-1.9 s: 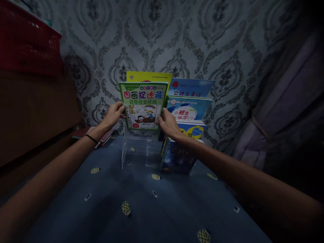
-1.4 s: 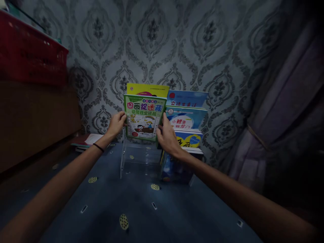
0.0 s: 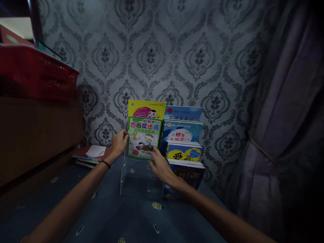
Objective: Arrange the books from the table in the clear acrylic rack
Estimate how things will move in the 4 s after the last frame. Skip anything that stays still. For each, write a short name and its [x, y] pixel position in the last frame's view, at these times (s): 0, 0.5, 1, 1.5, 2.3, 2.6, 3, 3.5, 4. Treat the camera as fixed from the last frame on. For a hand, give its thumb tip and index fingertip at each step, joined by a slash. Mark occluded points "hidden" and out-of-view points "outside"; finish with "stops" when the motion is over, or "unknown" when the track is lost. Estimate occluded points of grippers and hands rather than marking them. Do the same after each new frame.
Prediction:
orange picture puzzle book: [93, 153] [93, 153] [93, 153] [93, 153] [93, 152] [93, 152] [93, 154] [91, 159] [75, 205]
left hand: [127, 135]/[127, 136] [127, 137]/[128, 137] [127, 138]/[127, 136] [125, 141]/[126, 142] [97, 161]/[93, 155] [103, 163]/[100, 151] [97, 162]/[100, 155] [87, 172]/[94, 169] [67, 234]/[79, 223]
right hand: [150, 160]/[146, 152] [150, 158]/[146, 149] [151, 158]/[146, 150] [151, 161]/[146, 151] [123, 238]/[115, 242] [125, 234]/[117, 242] [124, 236]/[117, 242] [125, 238]/[116, 242] outside/[114, 238]

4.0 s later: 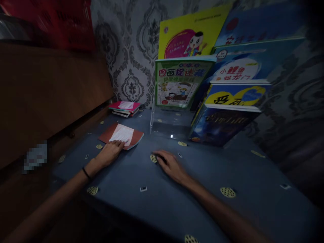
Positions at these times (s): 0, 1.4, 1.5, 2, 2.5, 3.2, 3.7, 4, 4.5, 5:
orange picture puzzle book: [122, 136] [146, 170] [147, 169] [143, 159] [138, 157] [136, 166] [136, 161] [138, 161] [139, 164] [138, 169]
left hand: [120, 149]/[126, 146] [138, 189]/[141, 176] [137, 184]/[139, 176] [135, 153]/[131, 161] [128, 147]/[130, 152] [126, 159]/[128, 153] [130, 151]/[133, 145] [132, 152]/[135, 146] [143, 195]/[152, 183] [134, 201]/[144, 190]
right hand: [157, 157]/[150, 154] [155, 165]/[149, 158] [155, 164]/[149, 159] [162, 157]/[162, 163] [160, 155]/[159, 147] [152, 161]/[150, 157] [157, 158]/[154, 156] [157, 160]/[153, 157] stops

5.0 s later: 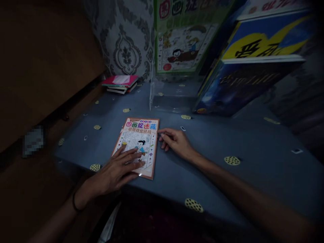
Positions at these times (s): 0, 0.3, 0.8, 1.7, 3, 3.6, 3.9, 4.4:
left hand: [136, 174]/[145, 163] [133, 161]/[140, 154] [131, 124]/[133, 120] [131, 117]/[133, 115] [160, 136]/[155, 128] [152, 127]/[153, 129] [152, 127]/[153, 130] [153, 131]/[154, 130]
right hand: [159, 136]/[154, 133] [161, 131]/[154, 129] [151, 134]/[151, 123] [154, 128]/[155, 115] [159, 124]/[157, 114] [159, 122]/[158, 113] [160, 120]/[158, 113] [157, 125]/[157, 115]

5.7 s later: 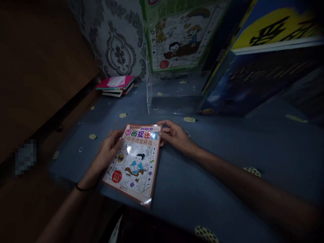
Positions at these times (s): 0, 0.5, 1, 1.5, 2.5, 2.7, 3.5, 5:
orange picture puzzle book: [135, 161] [137, 162] [136, 156] [134, 158] [120, 135] [119, 134] [121, 133] [124, 126]
left hand: [125, 139]/[127, 131] [124, 135]/[126, 136] [124, 126]/[125, 129] [124, 130]/[125, 126] [122, 158]/[129, 150] [123, 154]/[129, 147] [127, 158]/[129, 156] [140, 133]/[142, 130]
right hand: [155, 133]/[157, 126] [157, 131]/[157, 124] [153, 135]/[154, 121] [149, 141]/[148, 126] [136, 128]/[134, 124] [138, 127]/[134, 126] [133, 139]/[129, 141] [148, 124]/[141, 122]

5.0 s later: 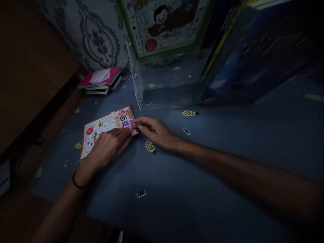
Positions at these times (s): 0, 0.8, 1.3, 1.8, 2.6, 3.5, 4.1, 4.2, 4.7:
left hand: [131, 138]/[133, 133] [129, 135]/[132, 133] [131, 139]/[133, 136] [124, 139]/[129, 134] [93, 141]/[93, 134] [110, 164]/[112, 147] [109, 161]/[114, 152] stops
right hand: [139, 126]/[129, 125] [140, 128]/[130, 128] [140, 126]/[130, 125] [134, 144]/[130, 144] [132, 120]/[129, 119] [120, 138]/[118, 138] [123, 154]/[110, 155] [122, 154]/[109, 156] [122, 156]/[108, 158]

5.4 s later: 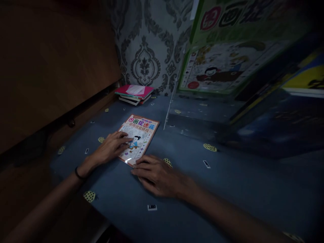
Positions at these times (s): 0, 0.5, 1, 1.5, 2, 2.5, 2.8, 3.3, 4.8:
orange picture puzzle book: [135, 138] [136, 139] [139, 144] [139, 146] [140, 148] [139, 148] [137, 147] [139, 147] [134, 151]
left hand: [128, 145]/[134, 139] [132, 129]/[133, 123] [135, 132]/[136, 125] [133, 126]/[132, 123] [135, 125]/[136, 127] [135, 129]/[135, 126] [134, 128]/[135, 123] [144, 160]/[143, 142] [121, 139]/[122, 135]
right hand: [139, 178]/[130, 175] [139, 171]/[132, 169] [150, 149]/[150, 140] [152, 149]/[153, 138] [148, 150]/[151, 138] [151, 142]/[150, 135] [145, 140]/[146, 129] [145, 139]/[147, 128] [140, 178]/[142, 145]

